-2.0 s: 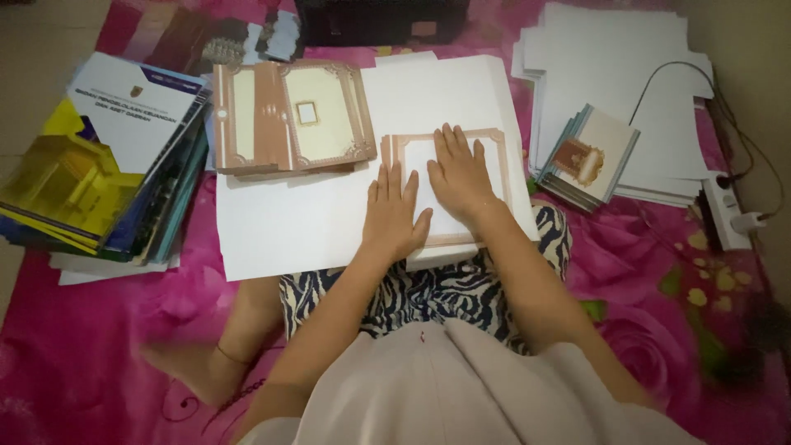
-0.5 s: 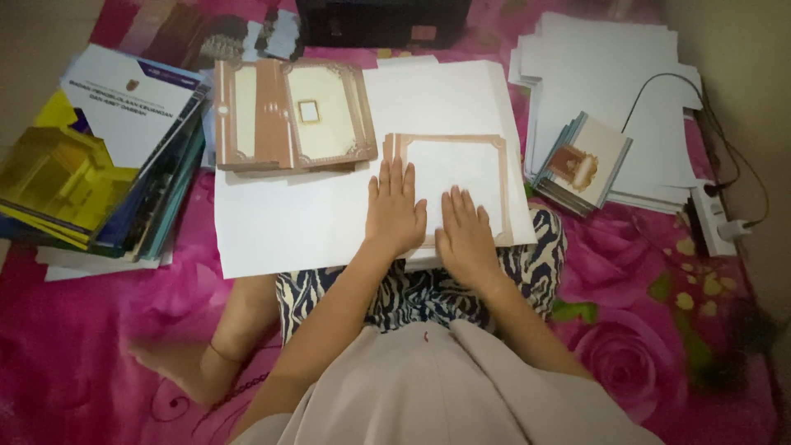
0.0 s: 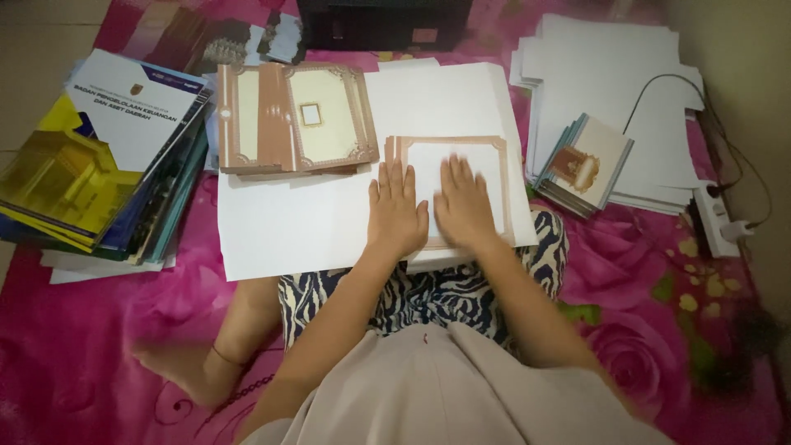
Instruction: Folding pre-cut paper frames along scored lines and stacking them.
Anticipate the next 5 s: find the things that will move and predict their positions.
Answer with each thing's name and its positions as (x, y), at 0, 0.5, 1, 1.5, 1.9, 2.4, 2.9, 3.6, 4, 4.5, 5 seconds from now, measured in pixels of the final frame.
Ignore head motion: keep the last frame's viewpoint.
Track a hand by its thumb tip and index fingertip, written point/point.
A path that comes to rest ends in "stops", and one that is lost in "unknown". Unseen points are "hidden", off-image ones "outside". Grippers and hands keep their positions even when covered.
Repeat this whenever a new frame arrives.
right hand: (438, 193)/(444, 162) (462, 258)/(473, 224) (437, 190)/(442, 162) (438, 170)/(443, 144) (436, 228)/(445, 199) (434, 234)/(442, 203) (435, 186)/(444, 157) (439, 229)/(449, 199) (434, 202)/(444, 170) (438, 167)/(446, 141) (436, 188)/(444, 161)

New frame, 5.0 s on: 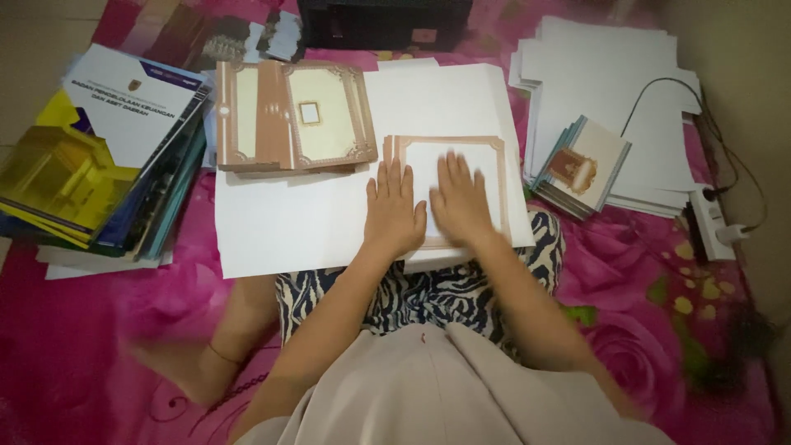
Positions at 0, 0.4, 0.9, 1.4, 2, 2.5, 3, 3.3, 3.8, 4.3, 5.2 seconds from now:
left hand: (422, 202)/(407, 170) (421, 201)/(406, 168) (421, 201)/(405, 169) (421, 203)/(406, 170) (423, 201)/(407, 169) (423, 201)/(408, 169) (423, 202)/(408, 170) (424, 201)/(406, 169) (424, 200)/(408, 168) (424, 201)/(408, 168) (464, 160)/(455, 129)
right hand: (433, 187)/(441, 160) (433, 237)/(440, 207) (432, 182)/(441, 153) (480, 258)/(499, 226) (434, 191)/(441, 163) (434, 166)/(443, 140) (434, 204)/(444, 177) (432, 188)/(439, 161) (434, 156)/(444, 132) (472, 250)/(480, 220) (473, 186)/(481, 157)

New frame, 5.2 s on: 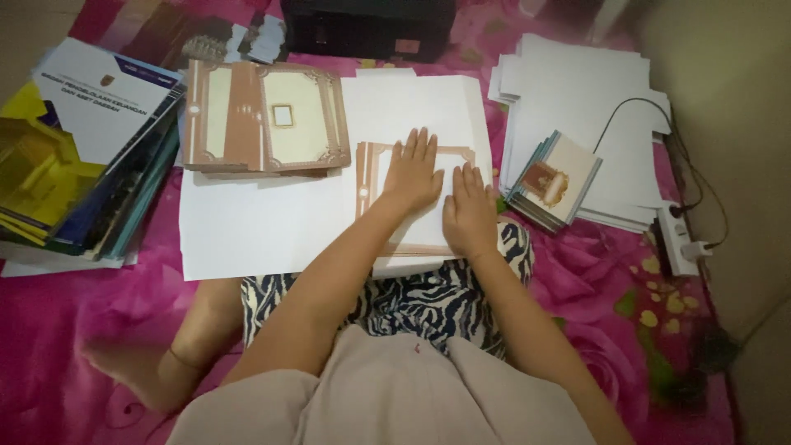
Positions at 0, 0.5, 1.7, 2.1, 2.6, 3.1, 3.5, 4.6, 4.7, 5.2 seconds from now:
left hand: (440, 171)/(433, 140) (438, 186)/(430, 153) (440, 203)/(436, 166) (429, 249)/(428, 211) (429, 233)/(422, 195) (438, 261)/(441, 223) (435, 186)/(426, 151) (439, 192)/(433, 155) (435, 177)/(428, 145) (387, 276)/(378, 233)

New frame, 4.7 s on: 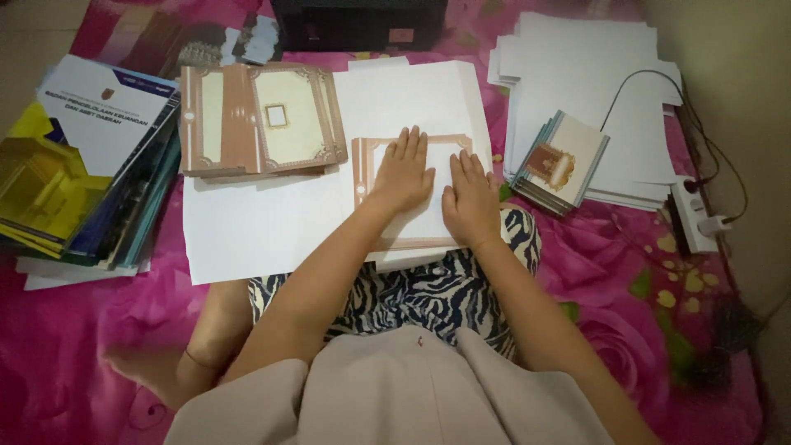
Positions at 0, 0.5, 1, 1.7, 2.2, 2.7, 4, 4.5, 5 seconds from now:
left hand: (430, 169)/(422, 137) (386, 271)/(376, 228) (429, 174)/(423, 142) (433, 192)/(427, 155) (428, 172)/(421, 139) (434, 207)/(430, 169) (434, 222)/(430, 182) (431, 182)/(422, 147) (438, 180)/(432, 145)

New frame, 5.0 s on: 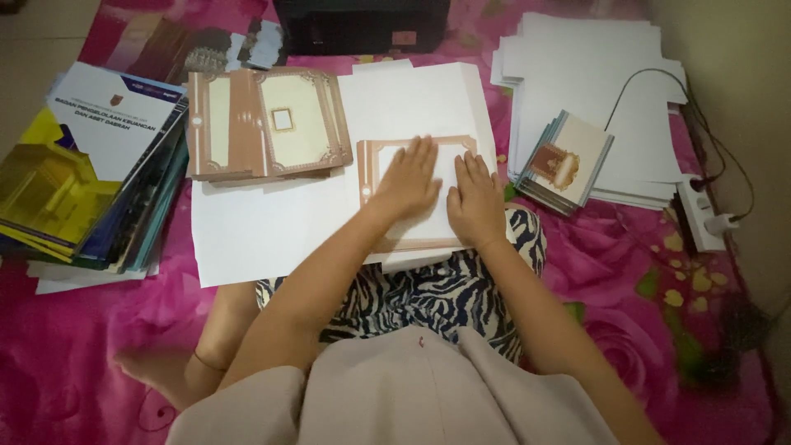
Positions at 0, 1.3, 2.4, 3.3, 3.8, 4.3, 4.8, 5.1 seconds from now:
brown-bordered cream paper frame card: hidden hidden hidden hidden (383, 63) (450, 119) (441, 157) (410, 171)
left hand: (441, 179)/(435, 145) (397, 264)/(375, 220) (342, 171)/(315, 147) (331, 167)/(308, 141) (334, 169)/(306, 141) (395, 190)/(377, 140) (413, 218)/(405, 207) (379, 216)/(350, 195)
right hand: (453, 187)/(458, 158) (453, 188)/(458, 159) (339, 127)/(341, 98) (342, 97)/(350, 84) (397, 57)/(408, 52) (473, 134)/(491, 114) (423, 230)/(417, 205) (443, 225)/(428, 217)

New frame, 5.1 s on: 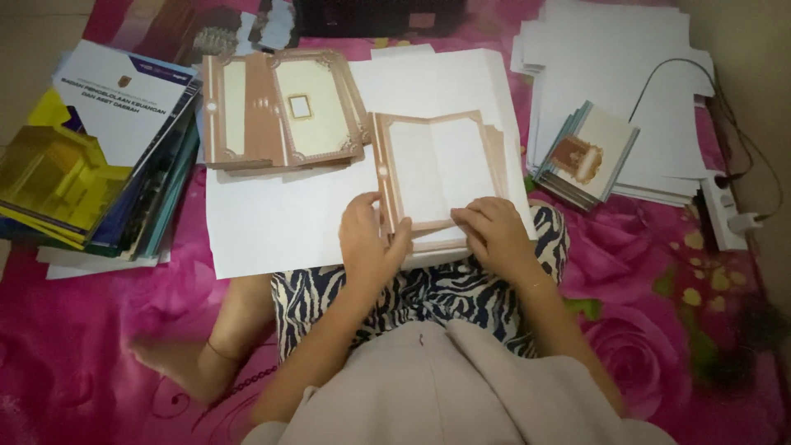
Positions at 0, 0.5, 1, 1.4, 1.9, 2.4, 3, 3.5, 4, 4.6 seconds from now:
brown-bordered cream paper frame card: (438, 169) (444, 181) stops
left hand: (406, 216)/(377, 193) (414, 204)/(388, 165) (410, 204)/(395, 169) (409, 201)/(394, 168) (409, 204)/(394, 171) (410, 205)/(392, 171) (414, 198)/(392, 170) stops
right hand: (467, 226)/(452, 216) (437, 229)/(455, 225) (431, 179)/(432, 151) (428, 229)/(436, 197) (427, 202)/(436, 171) (426, 176)/(435, 148) (424, 179)/(434, 151) (427, 156)/(438, 129) (468, 245)/(481, 214) (425, 177)/(433, 149)

